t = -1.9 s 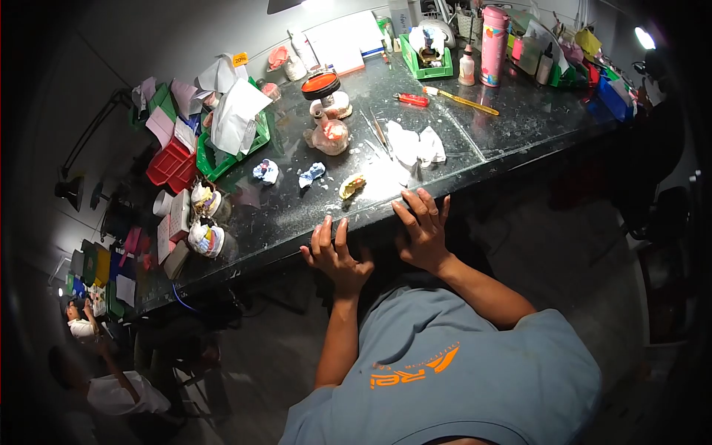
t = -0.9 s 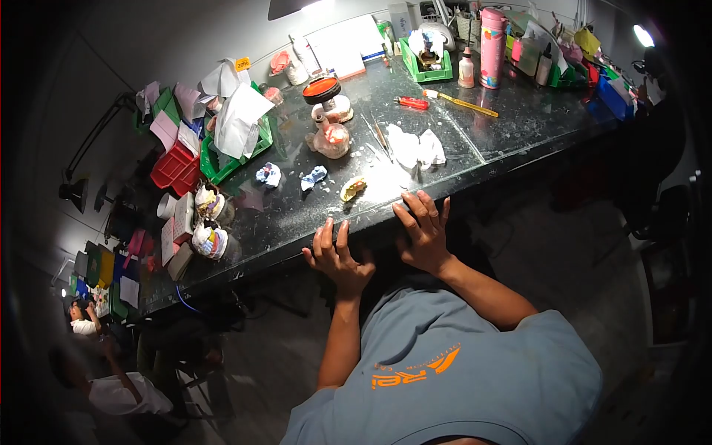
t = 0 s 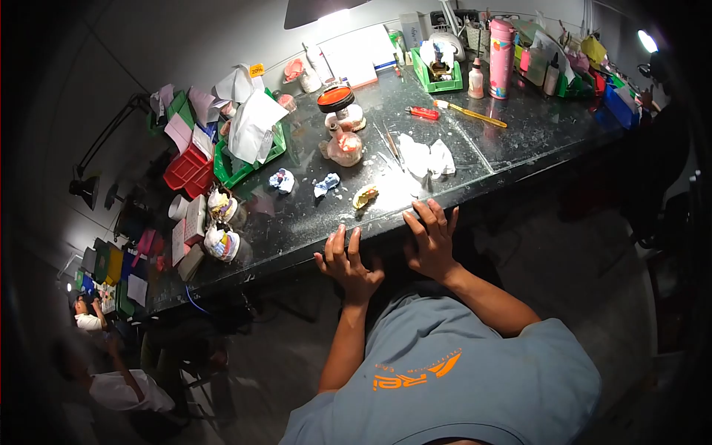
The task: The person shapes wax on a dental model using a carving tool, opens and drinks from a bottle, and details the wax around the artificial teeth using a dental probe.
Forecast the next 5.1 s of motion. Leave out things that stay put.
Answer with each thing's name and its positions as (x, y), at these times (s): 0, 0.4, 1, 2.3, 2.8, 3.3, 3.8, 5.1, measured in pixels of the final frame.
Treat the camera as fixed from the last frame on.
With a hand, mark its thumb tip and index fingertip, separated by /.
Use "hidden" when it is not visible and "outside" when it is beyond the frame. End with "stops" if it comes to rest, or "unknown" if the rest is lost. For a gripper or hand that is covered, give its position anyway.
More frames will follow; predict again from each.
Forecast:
pink patterned drink bottle: (500, 61) (500, 61) (500, 61) (500, 61) (500, 61) (502, 62) (514, 67) (426, 288)
pink bottle cap: (502, 27) (502, 27) (502, 27) (502, 27) (502, 27) (503, 28) (525, 33) (386, 294)

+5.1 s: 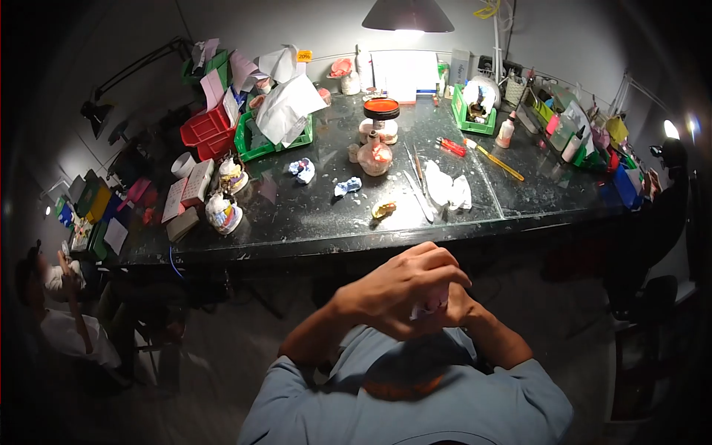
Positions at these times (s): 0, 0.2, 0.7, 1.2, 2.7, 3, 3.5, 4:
pink patterned drink bottle: (434, 306) (426, 313) (419, 284) (413, 282) hidden hidden hidden (509, 315)
pink bottle cap: (429, 298) (419, 306) (416, 274) (414, 270) (341, 242) (337, 243) (339, 243) (337, 237)
left hand: (433, 311)/(462, 286) (413, 322)/(444, 293) (430, 285)/(400, 261) (424, 278)/(393, 259) (312, 228)/(324, 223) (315, 229)/(325, 226) stops
right hand: (421, 318)/(413, 294) (419, 326)/(403, 296) (389, 315)/(400, 282) (386, 310)/(402, 278) (557, 433)/(568, 325) outside/(627, 384) (524, 441)/(609, 388) (431, 337)/(468, 259)

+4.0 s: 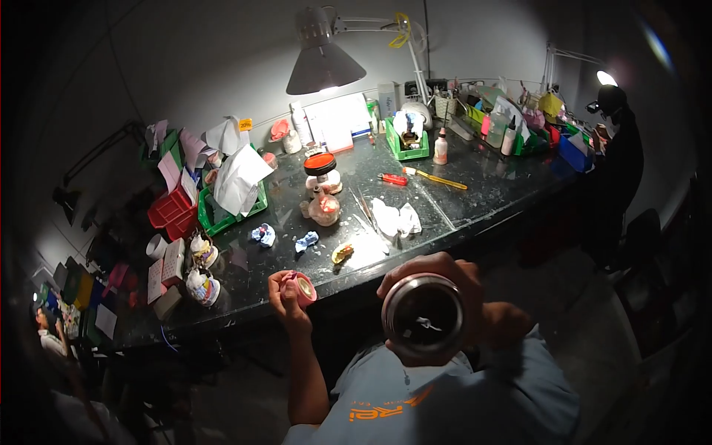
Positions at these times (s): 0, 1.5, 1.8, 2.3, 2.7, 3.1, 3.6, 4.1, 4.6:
pink patterned drink bottle: (425, 311) (384, 316) (388, 329) (413, 366) (434, 285) (480, 144) stops
pink bottle cap: (301, 288) (367, 300) (363, 296) (377, 323) (440, 252) (494, 106) (484, 106) (485, 110) (482, 112)
left hand: (285, 282)/(292, 277) (390, 310)/(372, 273) (389, 340)/(398, 292) (409, 353)/(410, 346) (389, 333)/(379, 277) (298, 284)/(295, 281) (291, 277)/(290, 277) (296, 278)/(295, 277) (301, 278)/(299, 276)
right hand: (392, 348)/(397, 278) (372, 346)/(370, 307) (388, 352)/(360, 323) (425, 370)/(399, 360) (438, 312)/(411, 269) (472, 135)/(480, 124) (465, 130)/(479, 125) (464, 133)/(479, 129) (473, 137)/(497, 134)

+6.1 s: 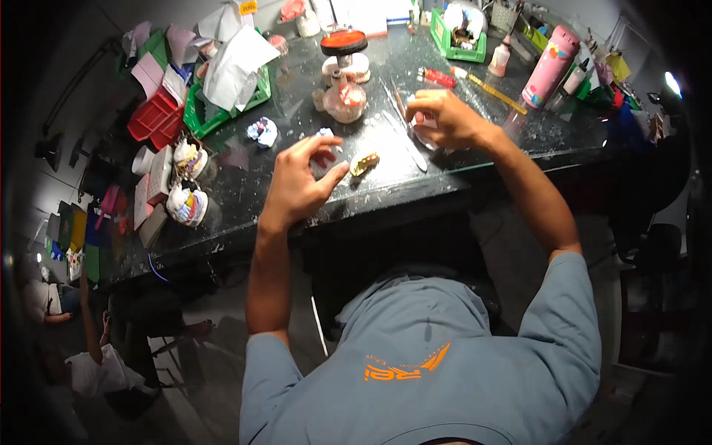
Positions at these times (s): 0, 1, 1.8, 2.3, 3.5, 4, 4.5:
yellowish dental model with wax and teeth: (365, 164) hidden hidden (364, 148) (364, 136) (363, 140) (362, 133)
thin metal wax carving probe: (393, 103) (393, 103) (393, 103) (400, 94) (414, 76) (430, 100) (415, 119)
left hand: (345, 167)/(338, 144) (368, 159)/(369, 146) (371, 150)/(379, 131) (370, 149)/(376, 125) (354, 145)/(376, 120) (372, 151)/(366, 123) (371, 139)/(366, 113)
right hand: (421, 126)/(415, 120) (399, 133)/(395, 119) (409, 113)/(399, 105) (402, 98)/(395, 89) (396, 73)/(388, 62) (397, 88)/(402, 88) (382, 112)/(387, 102)

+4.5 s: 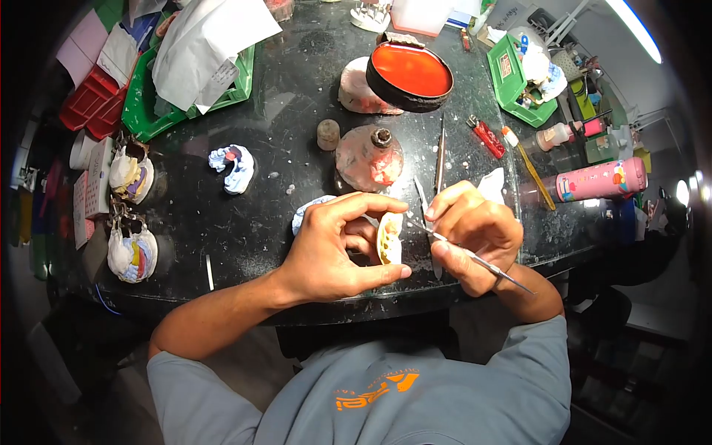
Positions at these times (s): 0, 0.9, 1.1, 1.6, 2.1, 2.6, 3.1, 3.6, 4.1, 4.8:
thin metal wax carving probe: (467, 254) (452, 246) (447, 243) (452, 256) (449, 254) (451, 260) (456, 247) (457, 245) (441, 193) (469, 225)
right hand: (435, 244)/(452, 240) (421, 238)/(434, 230) (423, 236)/(437, 229) (426, 245)/(439, 247) (425, 247)/(442, 250) (422, 248)/(441, 253) (426, 244)/(447, 246) (430, 241)/(449, 246) (425, 200)/(424, 165) (434, 201)/(444, 185)

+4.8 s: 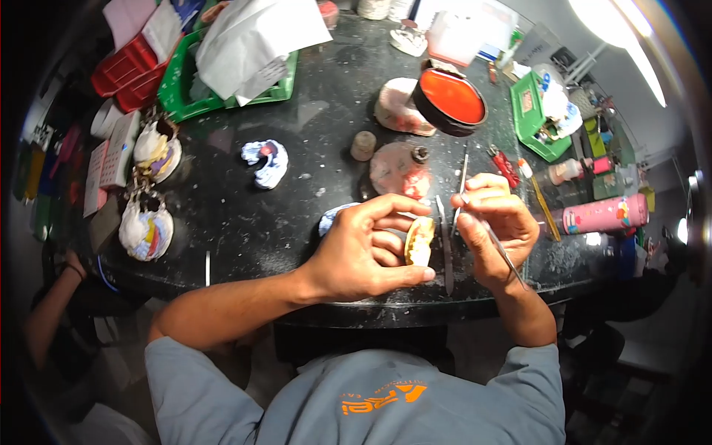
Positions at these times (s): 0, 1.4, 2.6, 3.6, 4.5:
thin metal wax carving probe: (493, 238) (476, 272) (469, 214) (481, 266) (480, 269)
left hand: (427, 280)/(427, 215) (424, 280)/(430, 218) (415, 268)/(433, 219) (423, 274)/(427, 214) (421, 276)/(430, 218)
right hand: (459, 217)/(471, 203) (447, 251)/(466, 258) (445, 207)/(450, 184) (457, 254)/(463, 245) (460, 256)/(470, 256)

